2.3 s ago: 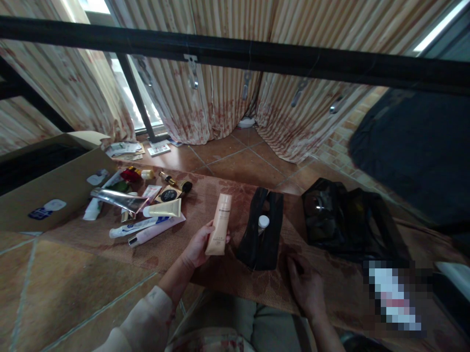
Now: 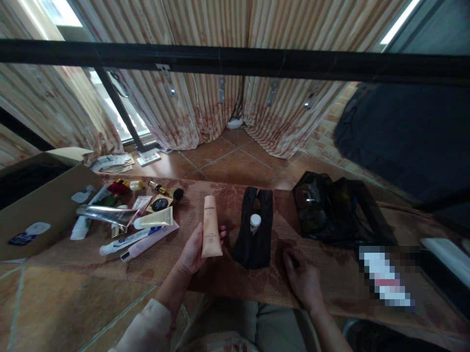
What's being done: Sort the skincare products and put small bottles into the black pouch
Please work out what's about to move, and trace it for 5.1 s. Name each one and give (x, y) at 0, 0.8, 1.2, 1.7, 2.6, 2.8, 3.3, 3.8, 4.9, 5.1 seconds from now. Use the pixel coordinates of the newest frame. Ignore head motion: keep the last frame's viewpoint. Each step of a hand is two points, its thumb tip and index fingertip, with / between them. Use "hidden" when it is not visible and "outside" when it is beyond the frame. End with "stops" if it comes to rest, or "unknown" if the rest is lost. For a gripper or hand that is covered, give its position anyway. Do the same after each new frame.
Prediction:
beige cosmetic tube: (211, 227) (212, 230) (212, 230) (212, 230) (188, 226) (189, 226) (198, 231) (201, 230) (195, 228) (195, 228)
left hand: (205, 223)/(220, 224) (207, 227)/(219, 225) (208, 228)/(216, 222) (207, 229)/(215, 223) (198, 219)/(193, 207) (202, 220)/(199, 212) (215, 222)/(211, 220) (216, 224)/(215, 228) (212, 222)/(210, 224) (212, 222)/(210, 225)

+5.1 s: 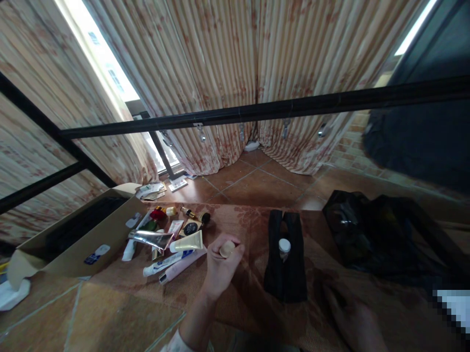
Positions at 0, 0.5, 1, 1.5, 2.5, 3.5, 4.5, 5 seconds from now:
beige cosmetic tube: (227, 252) (228, 252) (223, 244) (231, 239) (231, 243) (228, 247) (218, 247) (240, 265)
left hand: (242, 247)/(240, 250) (242, 246)/(240, 248) (236, 236)/(231, 236) (242, 227)/(237, 227) (242, 228)/(236, 228) (241, 238)/(235, 239) (232, 242)/(225, 240) (252, 276)/(250, 270)
right hand: (327, 291)/(322, 285) (326, 290)/(323, 284) (327, 290)/(324, 284) (327, 291)/(324, 284) (327, 291)/(325, 285) (326, 290)/(325, 285) (330, 299)/(325, 292) (334, 326)/(324, 315)

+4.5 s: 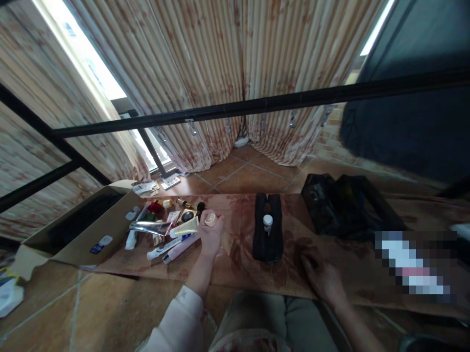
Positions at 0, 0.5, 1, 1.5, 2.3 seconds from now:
beige cosmetic tube: (211, 224) (232, 237) (225, 244) (215, 238) (237, 246)
left hand: (223, 219)/(217, 218) (242, 245)/(240, 242) (236, 259)/(234, 252) (233, 258)/(228, 249) (239, 245)/(239, 253)
right hand: (304, 257)/(301, 254) (306, 275)/(300, 270) (305, 289)/(299, 277) (304, 289)/(299, 276) (309, 263)/(303, 264)

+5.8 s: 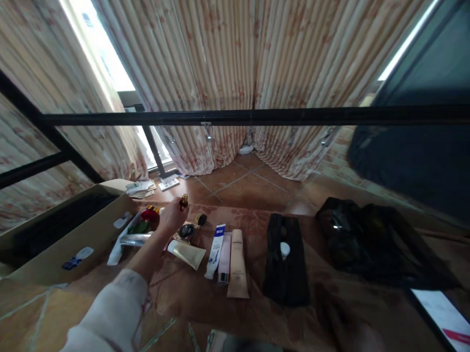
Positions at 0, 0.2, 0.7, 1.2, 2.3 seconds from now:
beige cosmetic tube: (237, 264) (237, 264) (237, 264) (237, 264) (239, 254)
small gold-capped bottle: (184, 202) (218, 219) (286, 250) hidden (283, 269)
left hand: (188, 208)/(186, 207) (228, 223)/(224, 220) (295, 263)/(295, 257) (285, 268)/(289, 273) (245, 277)/(242, 259)

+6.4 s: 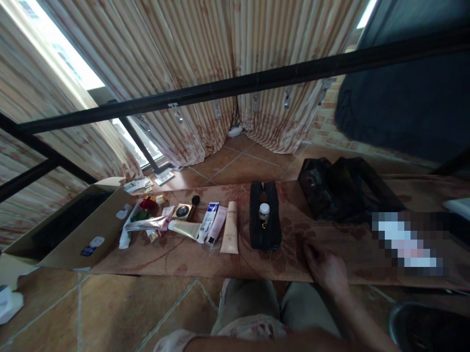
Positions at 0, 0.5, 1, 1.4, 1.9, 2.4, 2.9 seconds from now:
beige cosmetic tube: (230, 229) (232, 222) (229, 208) (253, 208) (254, 205) (259, 202) (263, 202)

